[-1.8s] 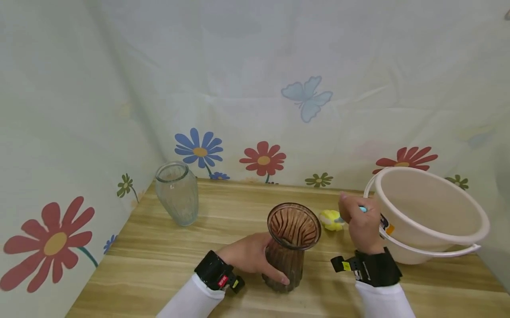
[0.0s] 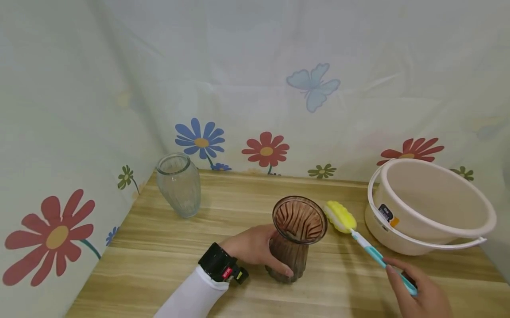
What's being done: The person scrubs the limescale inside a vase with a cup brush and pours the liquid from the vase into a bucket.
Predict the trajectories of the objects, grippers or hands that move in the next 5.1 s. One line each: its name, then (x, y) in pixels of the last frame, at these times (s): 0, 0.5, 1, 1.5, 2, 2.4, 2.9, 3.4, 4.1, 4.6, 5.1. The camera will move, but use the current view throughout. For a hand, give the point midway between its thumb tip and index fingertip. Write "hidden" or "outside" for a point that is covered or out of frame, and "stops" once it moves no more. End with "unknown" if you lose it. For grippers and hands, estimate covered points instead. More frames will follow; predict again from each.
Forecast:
yellow sponge cup brush with teal handle: (364, 243) (364, 241) (371, 233) (364, 241) stops
right hand: (386, 259) (389, 261) (396, 254) (383, 259) (380, 258) (345, 243) (313, 238) (290, 227) (289, 231) stops

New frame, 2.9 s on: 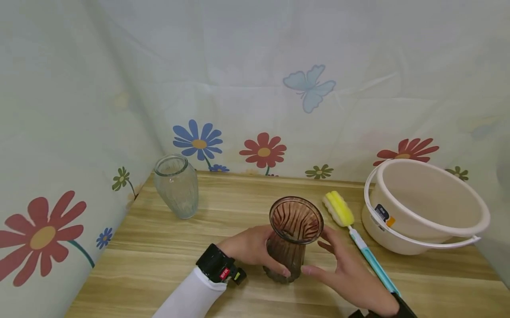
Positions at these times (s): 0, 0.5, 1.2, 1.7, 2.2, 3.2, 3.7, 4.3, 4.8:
right hand: (310, 238) (287, 228) (286, 232) (285, 231) (286, 231) (286, 231) (287, 231) (287, 228) (287, 226)

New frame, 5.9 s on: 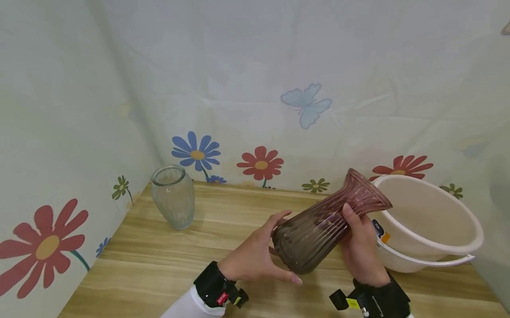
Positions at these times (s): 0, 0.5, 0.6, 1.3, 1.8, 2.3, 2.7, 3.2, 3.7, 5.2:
ribbed purple-brown glass vase: (328, 223) (354, 204) (357, 205) (371, 196) (373, 193) (381, 187) (386, 189) (385, 188) stops
left hand: (299, 239) (309, 224) (311, 223) (323, 203) (326, 196) (337, 195) (344, 203) (339, 202) (338, 199) (336, 198)
right hand: (344, 198) (371, 180) (376, 178) (399, 176) (398, 180) (403, 178) (407, 177) (405, 178) stops

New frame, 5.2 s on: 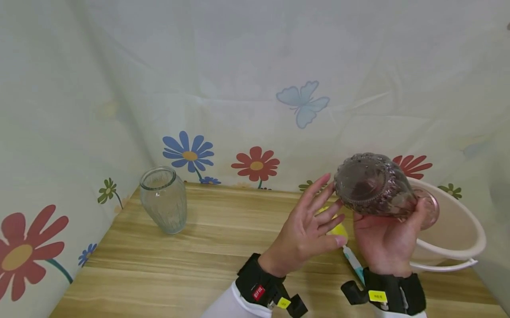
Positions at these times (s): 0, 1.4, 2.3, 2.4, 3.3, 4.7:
ribbed purple-brown glass vase: (382, 190) (379, 202) (352, 214) (339, 217) (274, 215) (221, 188)
left hand: (337, 202) (327, 191) (312, 218) (310, 223) (281, 213) (230, 184)
right hand: (405, 179) (402, 182) (369, 186) (354, 188) (272, 203) (233, 211)

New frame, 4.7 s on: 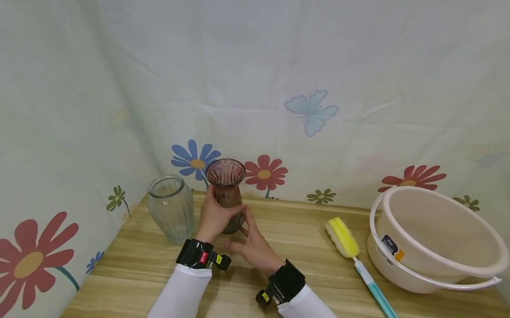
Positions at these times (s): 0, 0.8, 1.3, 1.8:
ribbed purple-brown glass vase: (228, 196) (223, 194) (222, 193) (218, 191)
left hand: (237, 192) (230, 191) stops

